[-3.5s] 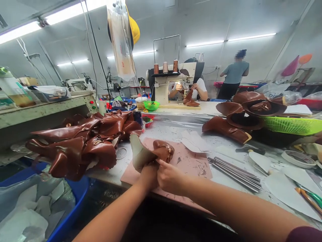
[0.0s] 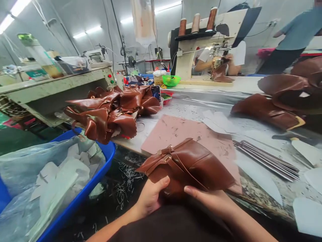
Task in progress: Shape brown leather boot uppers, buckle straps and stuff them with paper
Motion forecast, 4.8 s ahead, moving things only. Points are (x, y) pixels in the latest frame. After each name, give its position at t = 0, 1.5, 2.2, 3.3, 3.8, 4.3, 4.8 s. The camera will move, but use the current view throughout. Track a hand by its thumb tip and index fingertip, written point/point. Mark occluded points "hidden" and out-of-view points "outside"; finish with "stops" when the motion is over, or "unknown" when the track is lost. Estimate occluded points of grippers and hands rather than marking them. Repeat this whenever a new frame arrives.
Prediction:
brown leather boot upper with buckled straps: (184, 168) (181, 136) (188, 138) (195, 132) (191, 132) (183, 143) (191, 133)
left hand: (169, 178)/(173, 169) (185, 155)/(189, 151) (183, 149)/(188, 143) (182, 143)/(203, 140) (176, 143)/(195, 140) (176, 153)/(178, 140) (181, 139)/(183, 141)
right hand: (184, 183)/(181, 171) (200, 158)/(204, 136) (201, 151)/(201, 138) (202, 159)/(202, 150) (209, 150)/(204, 150) (199, 139)/(191, 140) (203, 134)/(196, 134)

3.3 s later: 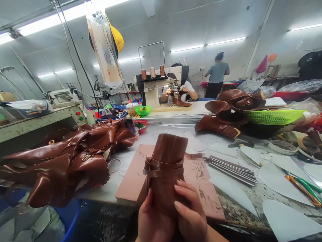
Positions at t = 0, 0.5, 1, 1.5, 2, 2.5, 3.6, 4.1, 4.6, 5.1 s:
brown leather boot upper with buckled straps: (165, 173) (163, 174) (160, 186) (167, 169) (166, 169) (164, 165) (165, 168) (165, 168) (165, 168) (161, 174)
narrow brown reinforcement strip: hidden hidden hidden hidden hidden (209, 156) (193, 175) (179, 191) (128, 189) (151, 189)
left hand: (156, 189)/(174, 181) (152, 189)/(168, 182) (157, 199)/(156, 181) (160, 177)/(163, 178) (171, 183)/(177, 174) (172, 177)/(173, 168) (185, 174)/(180, 184) (173, 184)/(168, 192) (116, 192)/(114, 187) (145, 192)/(150, 185)
right hand: (180, 202)/(176, 193) (185, 186)/(180, 190) (174, 177)/(167, 179) (177, 167)/(173, 167) (177, 145)/(177, 147) (201, 145)/(202, 147) (187, 180)/(185, 183) (199, 181)/(201, 187) (168, 219)/(162, 219) (154, 185)/(161, 193)

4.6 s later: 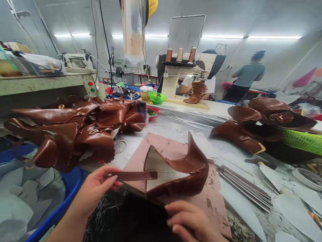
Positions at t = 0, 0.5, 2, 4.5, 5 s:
brown leather boot upper with buckled straps: (180, 173) (175, 172) (174, 174) (177, 159) (177, 159)
narrow brown reinforcement strip: (133, 176) (158, 183) (166, 191) hidden hidden
left hand: (121, 177)/(119, 170) (151, 185)/(156, 177) (162, 203)/(165, 202) unknown
right hand: (175, 223)/(168, 220) (165, 182)/(169, 190) (178, 186)/(181, 194) outside unknown

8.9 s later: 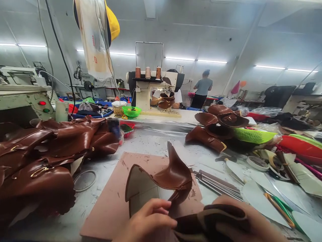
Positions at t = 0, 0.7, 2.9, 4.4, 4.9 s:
brown leather boot upper with buckled straps: (160, 180) (160, 180) (124, 208) outside outside
black boot lining with tan edge: (208, 233) (213, 225) hidden (174, 202) (186, 185)
left hand: outside/(171, 230) (176, 241)/outside unknown

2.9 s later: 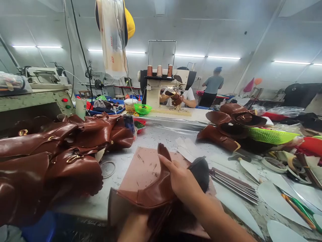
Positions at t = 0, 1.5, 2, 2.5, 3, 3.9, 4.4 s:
brown leather boot upper with buckled straps: (150, 190) (205, 213) (216, 204) (212, 206) (213, 208) (210, 207) (208, 204)
black boot lining with tan edge: hidden (202, 183) (211, 171) (199, 165) (213, 189) (211, 180) (206, 171)
right hand: (174, 174)/(158, 157) (231, 239)/outside (257, 240)/outside (245, 216)/(248, 228) (228, 202)/(242, 212) (230, 196)/(232, 200) (226, 191)/(214, 188)

